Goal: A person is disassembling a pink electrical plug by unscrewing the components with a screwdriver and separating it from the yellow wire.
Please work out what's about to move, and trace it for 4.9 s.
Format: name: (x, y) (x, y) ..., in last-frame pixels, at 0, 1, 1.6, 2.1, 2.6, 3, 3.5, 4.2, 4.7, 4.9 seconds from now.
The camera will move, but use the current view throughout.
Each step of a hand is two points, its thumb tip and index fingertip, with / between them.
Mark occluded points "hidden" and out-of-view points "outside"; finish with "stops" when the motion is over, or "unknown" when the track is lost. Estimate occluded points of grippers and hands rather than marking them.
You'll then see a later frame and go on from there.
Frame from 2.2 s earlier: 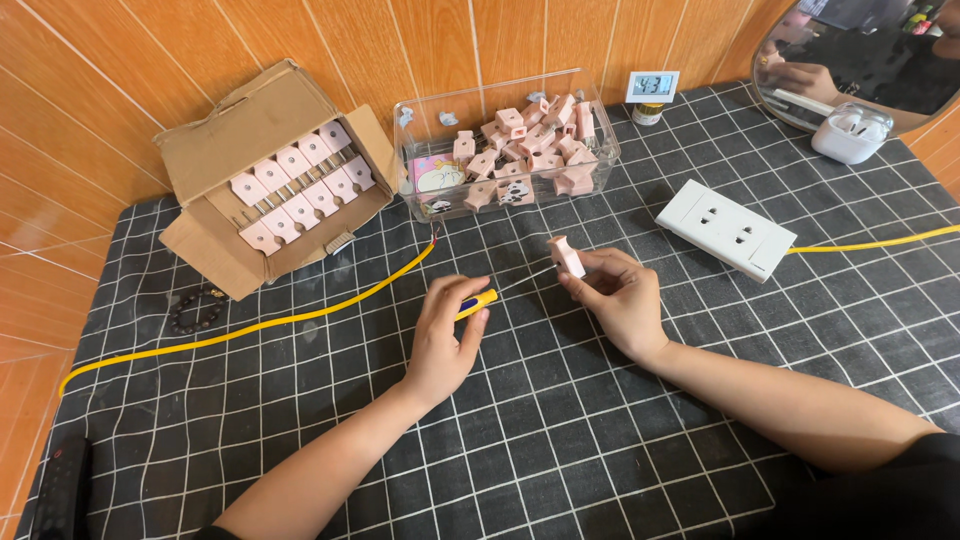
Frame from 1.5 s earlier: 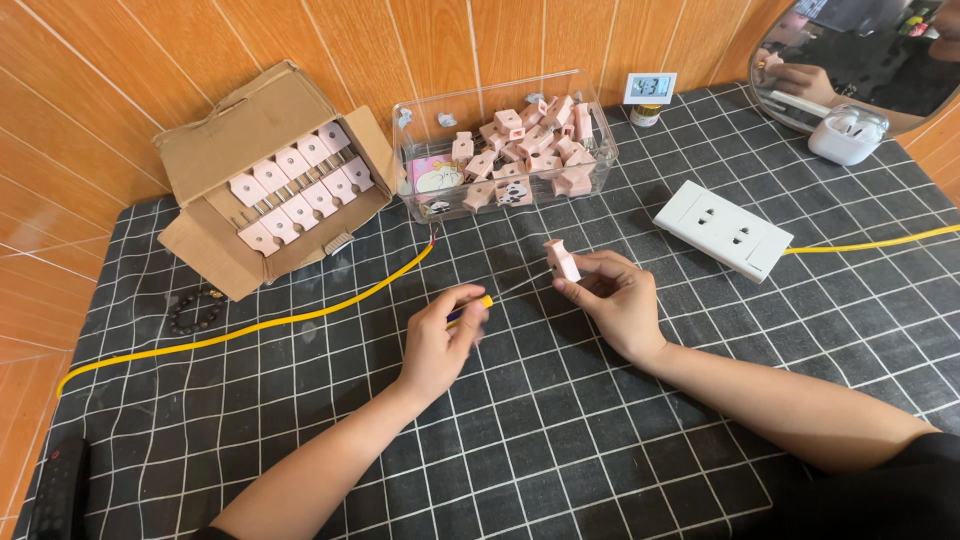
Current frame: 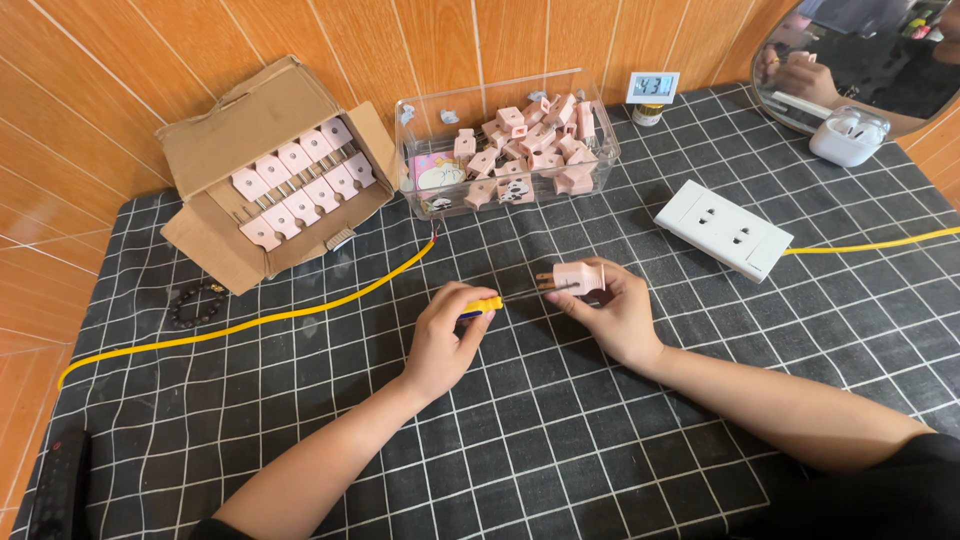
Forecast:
yellow and blue screwdriver: (497, 301) (491, 293) (489, 292) (485, 289) (495, 306) (511, 370) (496, 346) (498, 364) (491, 363) (488, 361)
pink plug shell half: (578, 276) (608, 243) (559, 276) (563, 279) (538, 281) (523, 332) (499, 302) (514, 321) (594, 233) (589, 248)
pink plug shell half: (579, 282) (617, 244) (559, 283) (563, 286) (550, 280) (533, 331) (556, 263) (546, 314) (606, 220) (598, 235)
metal plug pin: (545, 278) hidden hidden hidden (552, 310) hidden hidden (555, 278) stops
metal plug pin: (545, 285) hidden hidden hidden hidden hidden hidden (562, 270) stops
left hand: (491, 310)/(495, 294) (491, 311)/(490, 284) (488, 309)/(487, 281) (484, 305)/(483, 279) (491, 317)/(494, 295) (515, 350)/(512, 300) (504, 333)/(490, 285) (513, 348)/(509, 291) stops
right hand: (549, 296)/(562, 277) (591, 241)/(584, 218) (546, 292)/(565, 265) (571, 248)/(549, 270) (554, 274)/(534, 285) (530, 318)/(515, 327) (546, 280)/(549, 244) (537, 311)/(520, 312) (600, 224)/(602, 222) (594, 240)/(595, 232)

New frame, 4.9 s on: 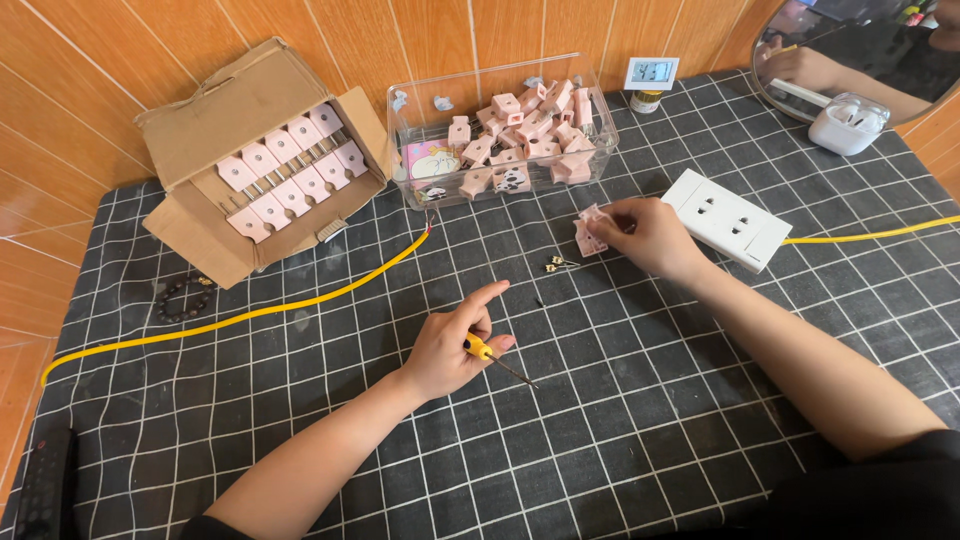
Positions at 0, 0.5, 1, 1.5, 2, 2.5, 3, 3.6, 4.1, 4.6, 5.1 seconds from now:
yellow and blue screwdriver: (486, 353) (480, 352) (475, 345) (470, 339) (465, 325) (480, 286) (486, 288) stops
pink plug shell half: (597, 224) (608, 224) (619, 220) stops
metal plug pin: (554, 268) (554, 268) (554, 268) (563, 291) (572, 312) (557, 264) stops
left hand: (509, 336)/(506, 287) (505, 333)/(509, 300) (501, 327)/(507, 306) (498, 319)/(504, 304) (493, 313)/(499, 301) (483, 297)/(480, 279) (483, 294)/(489, 278) (479, 296)/(487, 283) (474, 293)/(481, 270) (481, 295)/(489, 272) (479, 293)/(485, 285)
right hand: (593, 229)/(594, 221) (611, 218)/(610, 209) (563, 269)/(562, 265) (570, 275)/(569, 263) (580, 318)/(566, 310) (557, 272)/(549, 266) (569, 254)/(559, 249) (567, 256)/(558, 251) (562, 264)/(559, 259) stops

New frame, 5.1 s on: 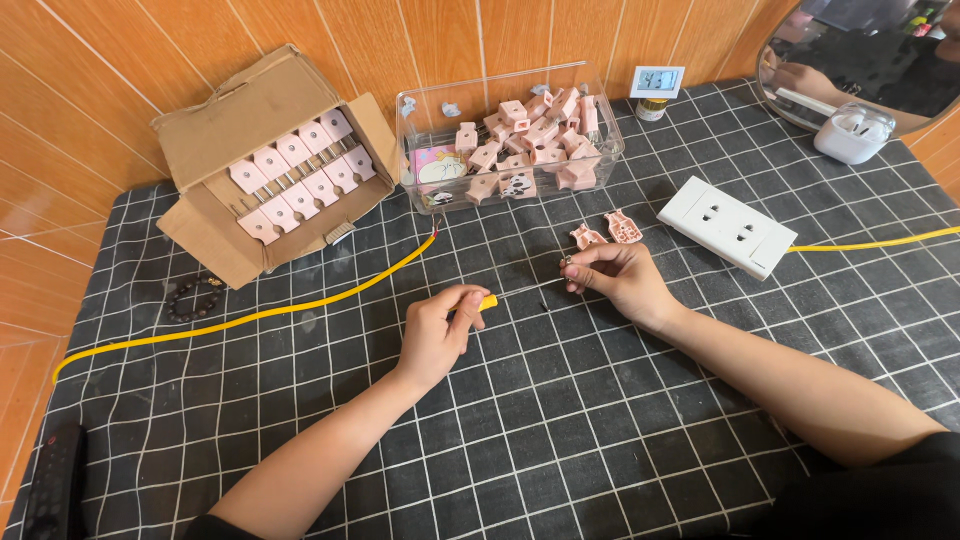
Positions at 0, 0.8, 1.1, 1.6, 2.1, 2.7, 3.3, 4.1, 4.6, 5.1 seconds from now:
metal plug pin: (566, 268) (564, 271) (566, 270) (566, 273) (566, 273) (567, 287) (558, 298) stops
right hand: (564, 271)/(563, 267) (563, 274)/(560, 268) (561, 277)/(560, 270) (564, 267)/(560, 262) (566, 266)/(562, 258) (561, 289)/(562, 278) (571, 272)/(569, 270) (557, 294)/(537, 283) (573, 285)/(557, 278) (569, 279)/(561, 268)

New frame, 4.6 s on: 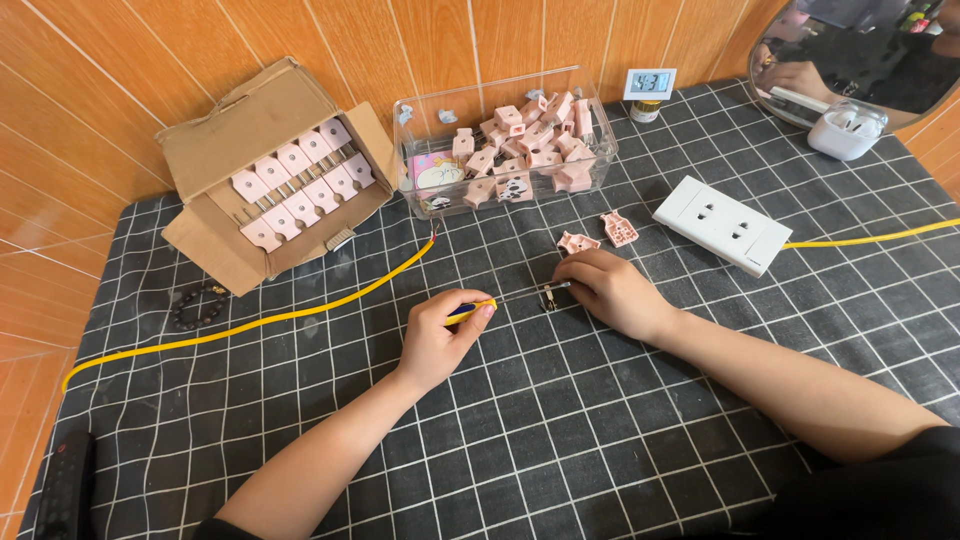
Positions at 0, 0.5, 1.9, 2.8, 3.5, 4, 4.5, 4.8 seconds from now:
right hand: (570, 284)/(554, 278) (566, 278)/(557, 268) (558, 272)/(548, 266) (564, 268)/(558, 255) stops

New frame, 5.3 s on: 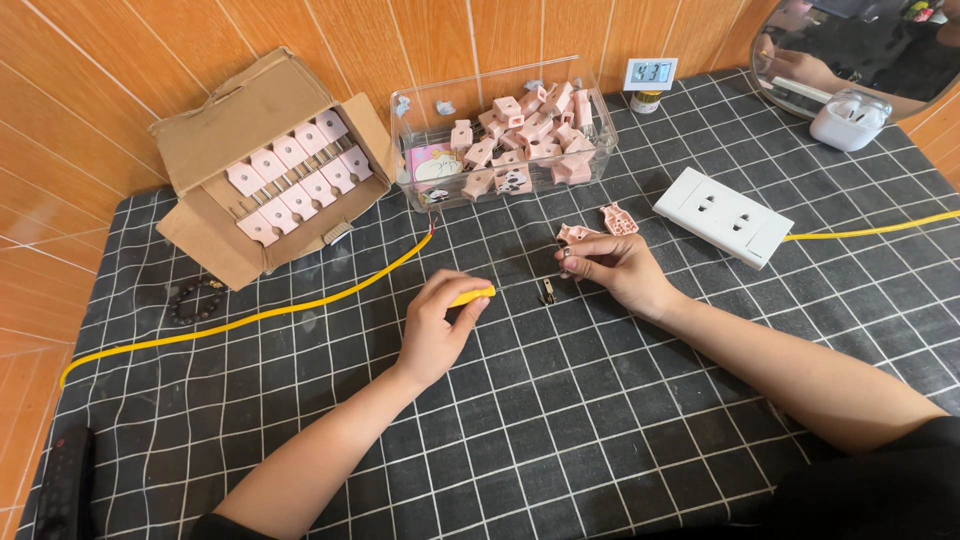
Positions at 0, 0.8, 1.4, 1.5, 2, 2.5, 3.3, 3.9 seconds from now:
yellow and blue screwdriver: (489, 291) (491, 293) (487, 300) (491, 299) (523, 354) stops
metal plug pin: (564, 258) (564, 259) (564, 260) (570, 251) (573, 246) (572, 246) (552, 291) (548, 300)
yellow cable with stripped end: (259, 315) (259, 315) (259, 315) (259, 315) (259, 315) (262, 322) (296, 351) (298, 352)
left hand: (484, 296)/(489, 282) (487, 298)/(489, 287) (469, 286)/(480, 291) (481, 291)/(487, 287) (522, 337)/(519, 329) (422, 277)/(425, 244) (506, 329)/(523, 314) (508, 340)/(530, 328)
right hand: (563, 265)/(557, 255) (563, 266)/(557, 256) (562, 265)/(555, 256) (566, 254)/(561, 244) (567, 246)/(562, 235) (566, 247)/(563, 238) (554, 291)/(549, 277) (552, 297)/(545, 287)

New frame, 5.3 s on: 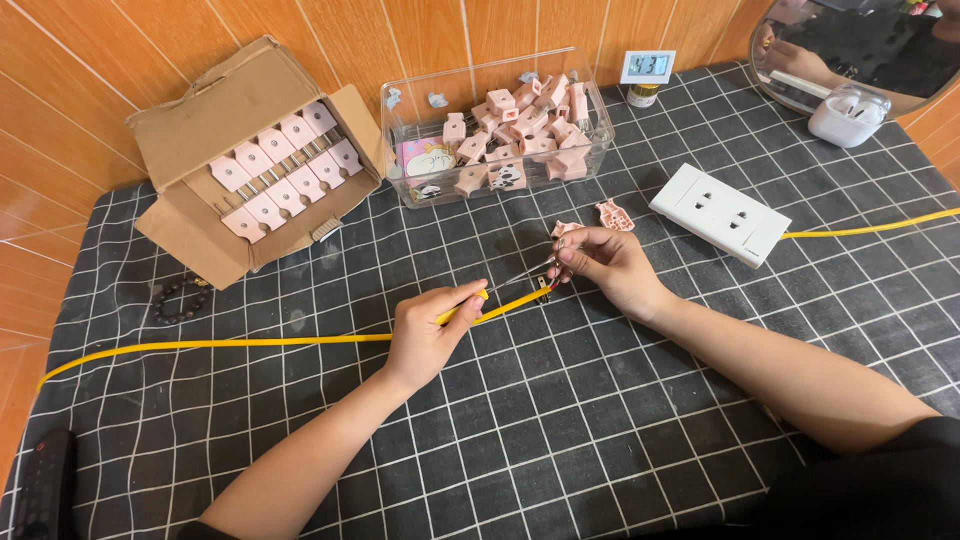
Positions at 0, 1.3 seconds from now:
left hand: (478, 299)/(487, 283) (475, 303)/(490, 302)

